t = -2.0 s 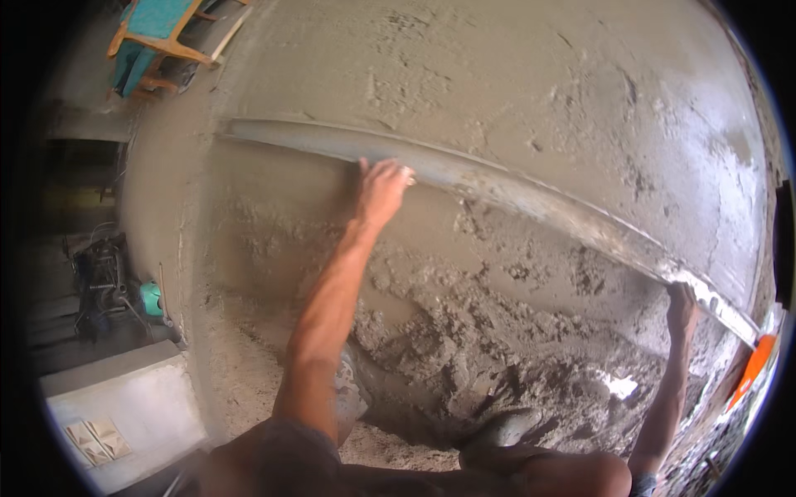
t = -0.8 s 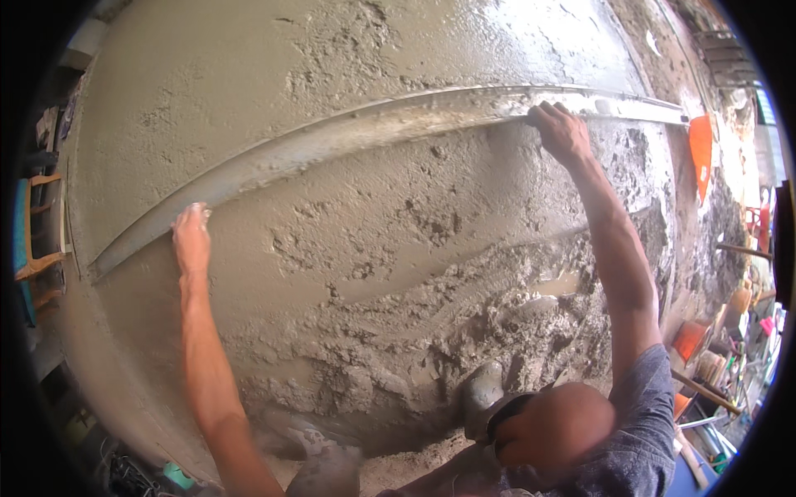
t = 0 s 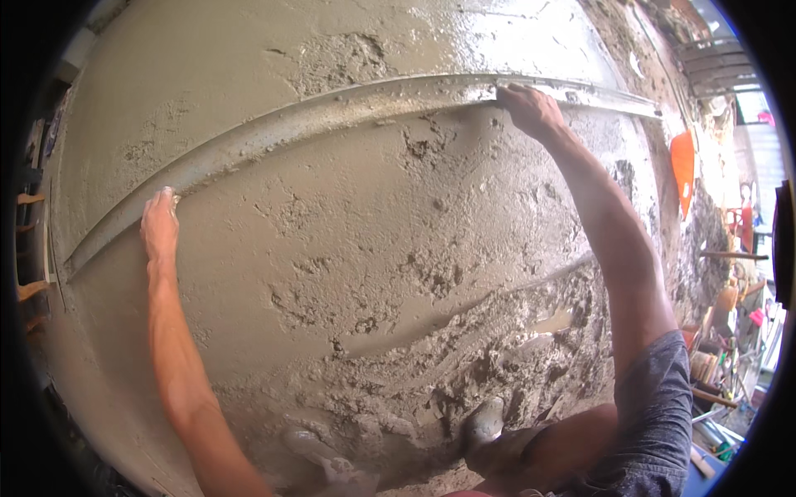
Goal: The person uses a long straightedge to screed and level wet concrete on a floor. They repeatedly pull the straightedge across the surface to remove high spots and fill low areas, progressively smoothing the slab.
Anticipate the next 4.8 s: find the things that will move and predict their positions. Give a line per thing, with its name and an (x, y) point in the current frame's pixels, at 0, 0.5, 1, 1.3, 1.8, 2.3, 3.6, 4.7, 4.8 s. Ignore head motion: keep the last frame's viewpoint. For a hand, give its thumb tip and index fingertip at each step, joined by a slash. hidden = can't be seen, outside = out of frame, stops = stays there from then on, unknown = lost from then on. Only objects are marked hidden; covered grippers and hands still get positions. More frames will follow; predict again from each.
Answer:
long metal straightedge: (342, 108) (392, 94) (363, 86) (387, 94) (359, 83) (294, 99) (312, 10) outside (379, 2)
left hand: (168, 199)/(169, 193) (200, 171)/(197, 170) (187, 171)/(184, 172) (195, 180)/(193, 172) (174, 183)/(174, 175) (172, 178)/(170, 175) (159, 97)/(155, 92) (193, 72)/(188, 71) (220, 56)/(215, 63)
right hand: (509, 97)/(504, 99) (516, 118)/(501, 95) (595, 95)/(574, 75) (531, 110)/(524, 84) (515, 81)/(510, 81) (508, 84)/(509, 86) (466, 2)/(460, 2) outside (499, 7)/(496, 10)

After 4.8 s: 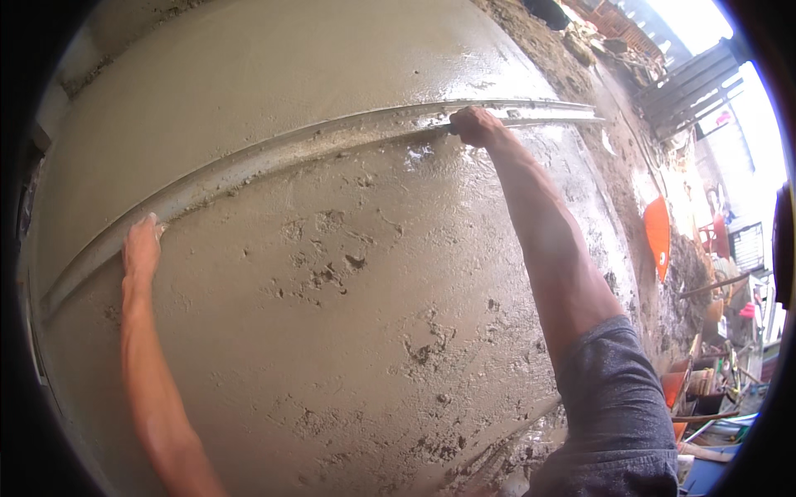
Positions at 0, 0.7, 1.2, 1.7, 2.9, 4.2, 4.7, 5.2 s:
long metal straightedge: (311, 143) (224, 173) (243, 156) (262, 169) (312, 204) (336, 244) (359, 251) (386, 263)
left hand: (147, 220)/(144, 224) (115, 265)/(113, 260) (144, 240)/(143, 238) (148, 239)/(148, 233) (165, 296)/(162, 287) (171, 359)/(163, 351) (181, 367)/(173, 356) (200, 382)/(192, 374)
right hand: (447, 122)/(443, 126) (407, 120)/(406, 123) (381, 114)/(383, 119) (403, 134)/(401, 138) (418, 188)/(420, 195) (416, 237)/(414, 233) (429, 248)/(429, 250) (451, 260)/(447, 256)

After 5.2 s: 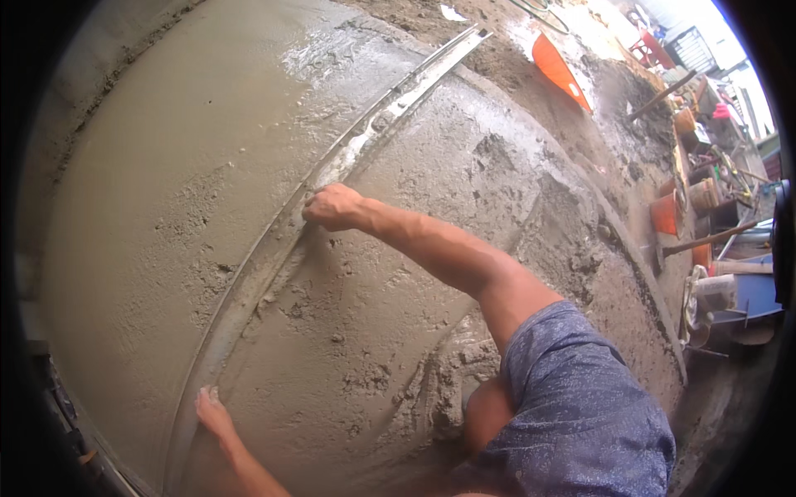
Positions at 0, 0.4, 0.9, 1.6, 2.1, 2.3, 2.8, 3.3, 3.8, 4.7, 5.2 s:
long metal straightedge: (274, 246) (283, 263) (293, 272) (310, 277) (306, 289) (321, 295) (336, 302) (354, 327) (373, 337) (427, 356) (394, 353)
left hand: (212, 390)/(206, 387) (218, 394)/(212, 391) (226, 402)/(224, 401) (256, 398)/(254, 397) (248, 425)/(244, 422) (262, 426)/(256, 423) (278, 442)/(273, 438) (296, 463)/(291, 459) (316, 469)/(311, 464) (339, 493)/(336, 486) (322, 491)/(319, 489)
right hand: (316, 217)/(314, 215) (332, 220)/(325, 222) (335, 227)/(331, 231) (369, 231)/(364, 237) (360, 253)/(353, 257) (378, 263)/(376, 266) (395, 280)/(387, 279) (416, 302)/(403, 304) (436, 316)/(429, 321) (492, 295)/(490, 294) (601, 401)/(599, 386)

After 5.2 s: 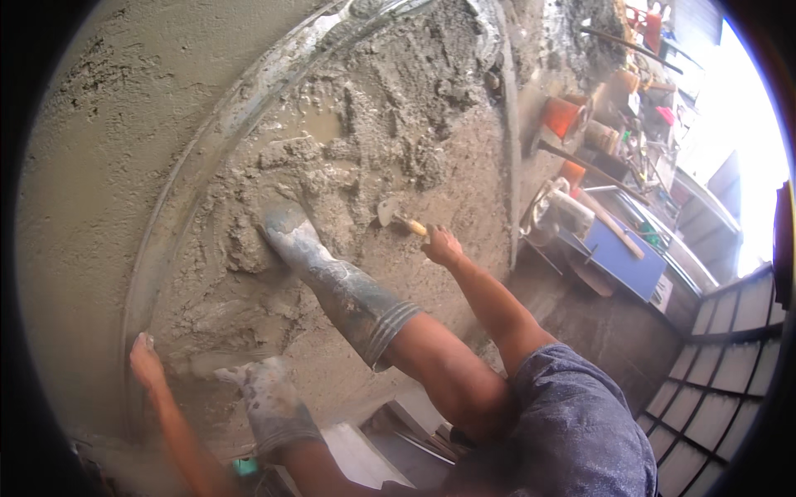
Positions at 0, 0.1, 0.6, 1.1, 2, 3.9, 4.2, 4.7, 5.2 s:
long metal straightedge: (214, 143) (214, 144) (200, 157) (161, 80) stops
wooden-handled trowel: (397, 217) (398, 219) (419, 238) (464, 241) (215, 308) (238, 267) (237, 183) (304, 125) (349, 78)
left hand: (146, 340)/(143, 337) (142, 337)/(141, 335) (145, 333)/(146, 335) (333, 368)/(314, 359) (373, 365)/(362, 355) (379, 349)/(368, 341) (387, 331)/(377, 321) (434, 302)/(420, 290) (448, 302)/(432, 293)
right hand: (431, 249)/(432, 231) (416, 240)/(421, 218) (428, 267)/(435, 254) (459, 254)/(466, 245) (243, 196)/(247, 172) (265, 210)/(253, 203) (276, 124)/(276, 115) (344, 84)/(333, 79) (365, 28)/(362, 26)

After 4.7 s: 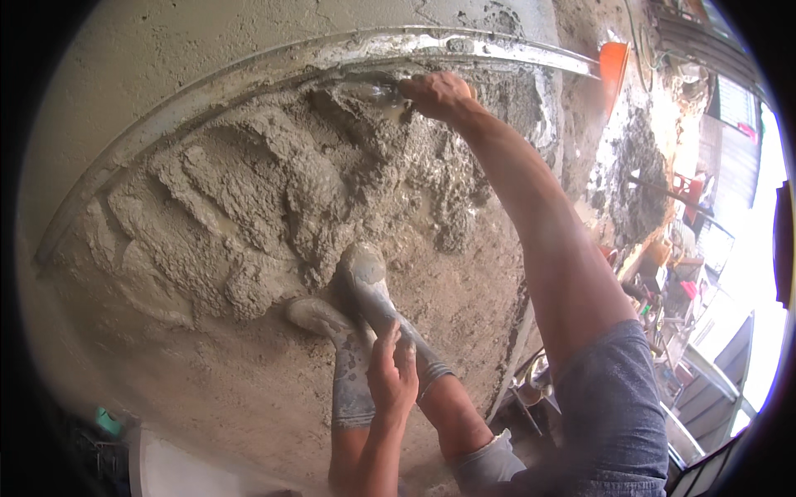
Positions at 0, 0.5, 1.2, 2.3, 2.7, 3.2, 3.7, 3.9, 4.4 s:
wooden-handled trowel: (376, 84) (422, 50) (452, 118) (513, 149) (542, 97) (546, 108) (549, 83) (517, 103) (517, 179)
left hand: (405, 347)/(395, 322) (420, 357)/(407, 331) (483, 320)/(471, 296) (476, 319)/(469, 298) (469, 320)/(463, 295) (473, 319)/(467, 297) (465, 323)/(460, 300) (455, 327)/(447, 305) (459, 331)/(454, 309)
right hand: (416, 96)/(409, 94) (450, 60)/(449, 61) (479, 119)/(483, 121) (537, 155)/(534, 154) (555, 114)/(553, 118) (562, 126)/(560, 125) (562, 111)/(562, 115) (535, 123)/(534, 121) (516, 210)/(516, 219)

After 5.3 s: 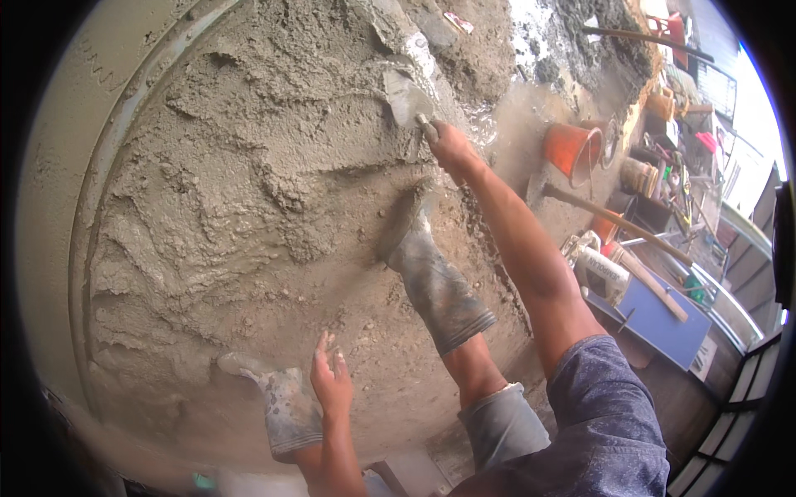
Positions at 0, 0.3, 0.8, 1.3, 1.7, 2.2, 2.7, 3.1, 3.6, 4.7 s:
wooden-handled trowel: (405, 106) (409, 122) (211, 282) (147, 166) (211, 290) (140, 276) (165, 237) (147, 197) (314, 136) (168, 234)
left hand: (338, 355)/(323, 332) (336, 363)/(317, 340) (275, 398)/(247, 386) (288, 407)/(266, 398) (296, 397)/(274, 391) (289, 385)/(271, 378) (299, 373)/(274, 364) (301, 375)/(277, 364) (283, 398)/(248, 387) (250, 454)/(236, 448)
right hand: (426, 129)/(429, 131) (417, 139)/(412, 152) (225, 292)/(243, 295) (186, 182)/(185, 169) (217, 273)/(211, 280) (140, 270)/(151, 242) (174, 203)/(166, 215) (152, 180)/(165, 155) (344, 181)/(347, 169) (200, 265)/(202, 242)

